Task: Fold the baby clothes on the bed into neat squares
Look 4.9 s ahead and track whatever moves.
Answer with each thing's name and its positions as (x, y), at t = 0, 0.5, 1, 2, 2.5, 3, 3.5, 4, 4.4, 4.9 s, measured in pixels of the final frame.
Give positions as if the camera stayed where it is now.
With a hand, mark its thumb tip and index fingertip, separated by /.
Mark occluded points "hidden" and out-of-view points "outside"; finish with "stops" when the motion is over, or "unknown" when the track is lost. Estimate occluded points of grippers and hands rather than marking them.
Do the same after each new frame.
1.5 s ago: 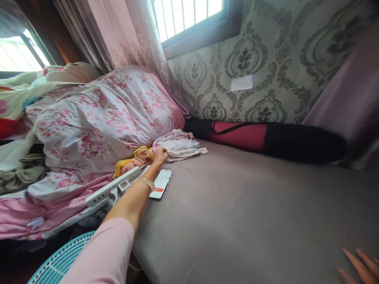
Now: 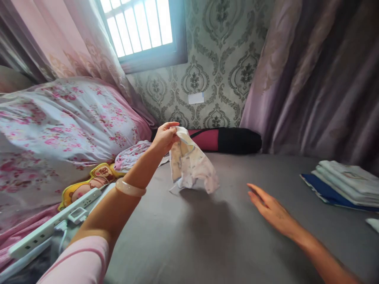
white baby top with blue trim: (191, 163) (213, 179) (240, 200) (241, 195) (240, 197) (241, 197) (229, 180) (224, 182) (223, 159) (238, 174)
left hand: (179, 129)/(178, 124) (208, 150)/(208, 140) (216, 172)/(217, 170) (214, 178)/(208, 177) (213, 170)/(208, 180) (213, 169)/(214, 170) (204, 146)/(206, 149) (206, 145)/(201, 152) (209, 140)/(206, 148) (211, 147)/(209, 151)
right hand: (250, 193)/(246, 186) (217, 185)/(225, 172) (240, 184)/(235, 176) (252, 171)/(252, 174) (248, 174)/(248, 176) (247, 173)/(248, 174) (257, 155)/(254, 155) (257, 162)/(256, 163) (255, 159)/(255, 156) (260, 158)/(260, 157)

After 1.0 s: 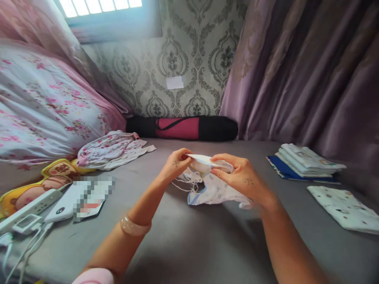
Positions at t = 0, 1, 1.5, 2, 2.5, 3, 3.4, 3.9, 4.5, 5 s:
white baby top with blue trim: (214, 184) (217, 180) (217, 181) (217, 181) (205, 165) (200, 168) (199, 146) (214, 160) (212, 162) (212, 158)
left hand: (193, 160)/(195, 157) (191, 166)/(186, 165) (190, 158)/(186, 168) (191, 156)/(192, 157) (178, 132)/(181, 136) (179, 132)/(176, 140) (182, 126)/(181, 135) (186, 134)/(185, 138) (190, 126)/(189, 130) (190, 120)/(190, 124)
right hand: (214, 169)/(210, 162) (226, 156)/(227, 159) (223, 159)/(223, 161) (222, 158)/(224, 159) (230, 140)/(228, 141) (228, 147)/(229, 148) (227, 144)/(228, 141) (232, 143)/(232, 142) (233, 138)/(233, 138) (236, 137)/(237, 138)

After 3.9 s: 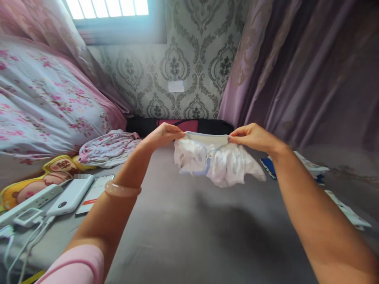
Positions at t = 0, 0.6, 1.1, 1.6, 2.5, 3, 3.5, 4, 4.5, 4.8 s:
white baby top with blue trim: (212, 159) (211, 162) (211, 157) (210, 149) (208, 221) (202, 214) (204, 193) (204, 186) (204, 182) (207, 183)
left hand: (188, 134)/(187, 139) (192, 128)/(190, 131) (192, 122)/(192, 126) (187, 123)/(188, 128) (178, 155)/(170, 163) (187, 171)/(185, 173) (190, 160)/(188, 162) (191, 156)/(188, 158) (202, 158)/(203, 158) (220, 165)/(221, 167)
right hand: (229, 143)/(229, 143) (231, 139)/(230, 140) (233, 139)/(233, 140) (231, 119)/(232, 123) (235, 162)/(233, 163) (216, 176)/(217, 178) (215, 164)/(217, 167) (214, 160)/(217, 161) (230, 156)/(230, 165) (235, 173)/(241, 177)

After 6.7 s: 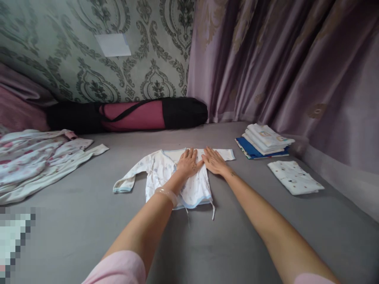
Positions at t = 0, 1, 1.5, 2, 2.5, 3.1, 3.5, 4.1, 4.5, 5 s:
left hand: (203, 161)/(196, 150) (134, 171)/(131, 164) (130, 178)/(125, 180) (117, 178)/(127, 171) (120, 173)/(120, 171) (114, 161)/(113, 162) (108, 167)/(113, 165) (139, 166)/(137, 159) (128, 162)/(132, 155) (143, 162)/(150, 157)

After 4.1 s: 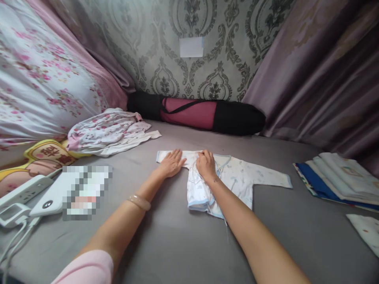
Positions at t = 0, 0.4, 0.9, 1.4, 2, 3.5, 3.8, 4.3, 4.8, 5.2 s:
left hand: (184, 160)/(182, 153) (176, 154)/(179, 148) (188, 158)/(194, 155) (195, 159)/(195, 152) (196, 159)/(199, 158) (191, 205)/(190, 192) (192, 207)/(192, 196) (182, 205)/(186, 202) (212, 204)/(212, 205) (213, 203)/(210, 201)
right hand: (201, 158)/(197, 155) (203, 157)/(199, 154) (210, 159)/(211, 160) (215, 159)/(211, 157) (210, 159)/(205, 154) (256, 211)/(253, 203) (252, 223)/(252, 210) (264, 229)/(257, 222) (230, 213)/(228, 211) (223, 206)/(222, 201)

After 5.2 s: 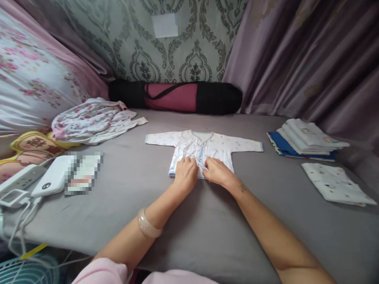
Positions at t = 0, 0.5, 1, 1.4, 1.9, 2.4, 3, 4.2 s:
left hand: (196, 168)/(195, 168) (197, 166)/(196, 169) (203, 166)/(205, 170) (202, 177)/(204, 182) (187, 165)/(192, 164) (196, 148)/(202, 146) (200, 149)/(202, 146) (205, 149)/(201, 150)
right hand: (205, 170)/(205, 168) (208, 165)/(208, 167) (209, 159)/(206, 158) (205, 161)/(201, 161) (204, 164)/(201, 166) (206, 143)/(202, 140) (209, 141)/(207, 141) (209, 141)/(208, 140)

